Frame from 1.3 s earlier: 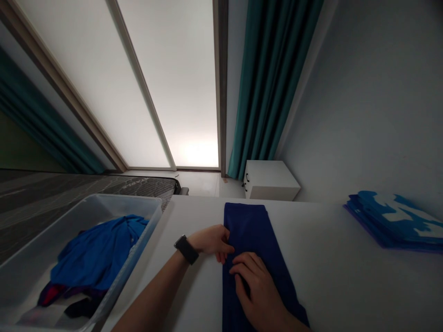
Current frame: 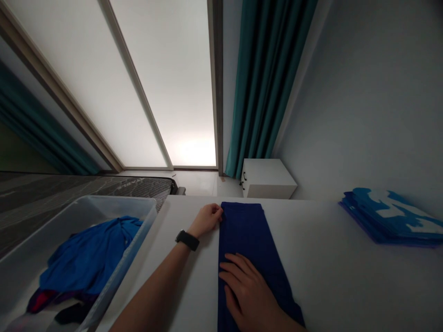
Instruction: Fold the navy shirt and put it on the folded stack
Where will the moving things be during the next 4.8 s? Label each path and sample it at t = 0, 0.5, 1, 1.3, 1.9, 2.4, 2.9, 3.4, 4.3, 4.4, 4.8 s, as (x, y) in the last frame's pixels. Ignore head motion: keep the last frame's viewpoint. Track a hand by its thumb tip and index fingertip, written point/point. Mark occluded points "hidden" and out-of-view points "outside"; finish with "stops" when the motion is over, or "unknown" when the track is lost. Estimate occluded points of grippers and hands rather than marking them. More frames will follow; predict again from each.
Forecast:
navy shirt: (251, 264) (251, 264) (251, 266) (251, 266) (250, 265) (249, 264) (249, 265) (250, 270) (252, 277) (253, 278) (254, 282)
left hand: (222, 210)/(223, 215) (227, 206)/(224, 210) (226, 206)/(228, 204) (233, 235)/(240, 218) (227, 206)/(226, 208) (227, 205)/(225, 209) (225, 206)/(223, 208) (237, 226)/(242, 213) (228, 244)/(228, 250) (228, 260)/(227, 265) (231, 297)/(226, 287)
right hand: (228, 289)/(216, 279) (226, 288)/(216, 278) (226, 288)/(215, 278) (225, 287)/(217, 279) (224, 288)/(215, 279) (225, 288)/(215, 280) (224, 291)/(215, 281) (247, 247)/(241, 234) (267, 236)/(261, 234) (271, 250)/(266, 253) (275, 285)/(276, 288)

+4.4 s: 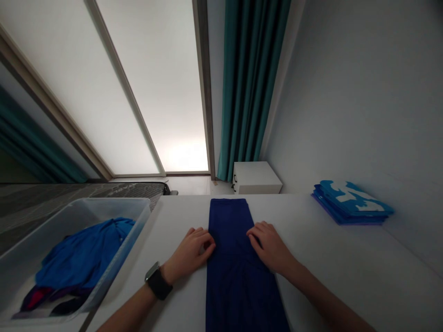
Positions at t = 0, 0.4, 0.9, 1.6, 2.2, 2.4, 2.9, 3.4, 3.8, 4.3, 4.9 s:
navy shirt: (236, 258) (237, 261) (236, 261) (237, 260) (237, 262) (237, 263) (237, 263) (237, 269) (238, 267) (238, 270) (245, 266)
left hand: (214, 245)/(214, 250) (217, 275)/(213, 268) (215, 265)/(215, 264) (226, 283)/(237, 263) (236, 315)/(245, 270) (237, 316)/(245, 270) outside/(239, 276) (216, 307)/(231, 275) (194, 295)/(224, 265) (202, 314)/(224, 275) (217, 292)/(216, 282)
right hand: (251, 234)/(248, 238) (254, 262)/(255, 264) (259, 255)/(248, 256) (256, 250)/(246, 248) (246, 294)/(241, 265) (246, 296)/(242, 264) (246, 297)/(240, 264) (256, 310)/(243, 279) outside/(240, 325) outside (247, 248)/(245, 248)

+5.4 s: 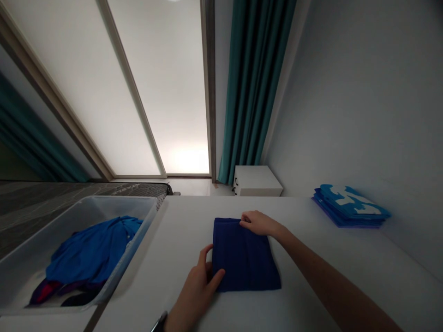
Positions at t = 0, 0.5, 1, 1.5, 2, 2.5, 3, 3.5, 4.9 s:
left hand: (223, 269)/(215, 246) (220, 265)/(214, 239) (217, 225)/(220, 218) (216, 220)/(220, 224) (214, 215)/(217, 220) (223, 215)/(223, 220) (218, 210)/(219, 218) (216, 219)/(221, 220) (211, 217)/(215, 220)
right hand: (242, 224)/(244, 226) (244, 219)/(248, 228) (253, 223)/(255, 227) (250, 220)/(253, 226) (247, 214)/(250, 221) (248, 214)/(250, 223) (244, 211)/(246, 220) (248, 213)/(249, 215) (245, 215)/(247, 220)

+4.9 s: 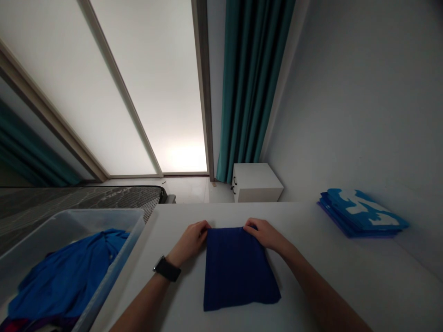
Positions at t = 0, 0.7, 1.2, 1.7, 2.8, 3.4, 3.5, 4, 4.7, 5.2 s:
navy shirt: (238, 266) (239, 264) (240, 265) (239, 267) (237, 262) (235, 273) (233, 272) (230, 272) (229, 272) (231, 275)
left hand: (206, 231)/(210, 234) (256, 280)/(252, 242) stops
right hand: (244, 227)/(245, 232) (244, 227)/(245, 229) (266, 244)/(261, 240) (271, 286)/(266, 264) (257, 238)/(256, 229) (261, 258)/(251, 249) (262, 261)/(252, 251) (266, 276)/(251, 261) (257, 280)/(246, 266) (258, 282)/(250, 279)

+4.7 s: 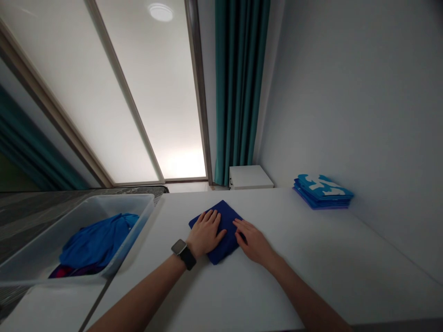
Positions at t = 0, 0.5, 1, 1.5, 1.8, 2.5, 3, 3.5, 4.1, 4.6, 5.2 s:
navy shirt: (219, 231) (220, 232) (220, 233) (221, 232) (220, 233) (221, 228) (222, 228) (224, 231) (237, 252) stops
left hand: (227, 231)/(222, 214) (234, 251)/(222, 217) (235, 252)/(222, 218) (223, 249)/(214, 220) (224, 262)/(215, 224) (208, 240)/(203, 218) (211, 242)/(204, 219) (197, 229)/(199, 219) (201, 235)/(206, 232) stops
right hand: (238, 233)/(231, 227) (239, 235)/(234, 233) (219, 219)/(218, 207) (215, 224)/(218, 210) (213, 226)/(217, 210) (214, 220)/(221, 207) (213, 220)/(219, 205) (217, 220)/(217, 206) (216, 224)/(220, 228) (207, 227)/(210, 229) (207, 224)/(211, 230)

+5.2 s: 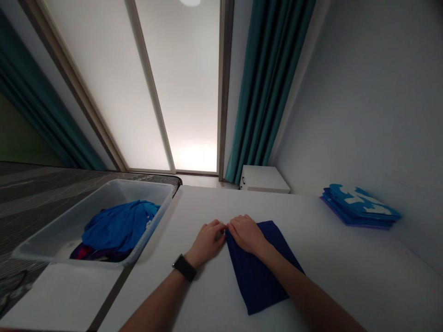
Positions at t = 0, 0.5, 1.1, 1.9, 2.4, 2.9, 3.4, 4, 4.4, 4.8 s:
navy shirt: (262, 263) (260, 261) (261, 262) (259, 263) (253, 259) (251, 261) (238, 243) (234, 239) stops
left hand: (223, 236)/(228, 234) (224, 234)/(226, 237) (226, 233)/(227, 236) (225, 226)/(227, 235) (226, 222)/(225, 225) (272, 268)/(268, 237) (246, 245)/(247, 221) (265, 251)/(254, 221) (267, 258)/(256, 222) (249, 244)/(243, 220)
right hand: (229, 224)/(232, 231) (228, 224)/(231, 229) (228, 222)/(228, 225) (248, 231)/(251, 219) (253, 225)/(249, 218) (259, 223)/(254, 215) (259, 238)/(250, 229) (263, 232)/(251, 227) (258, 231)/(247, 219) (255, 233)/(247, 220)

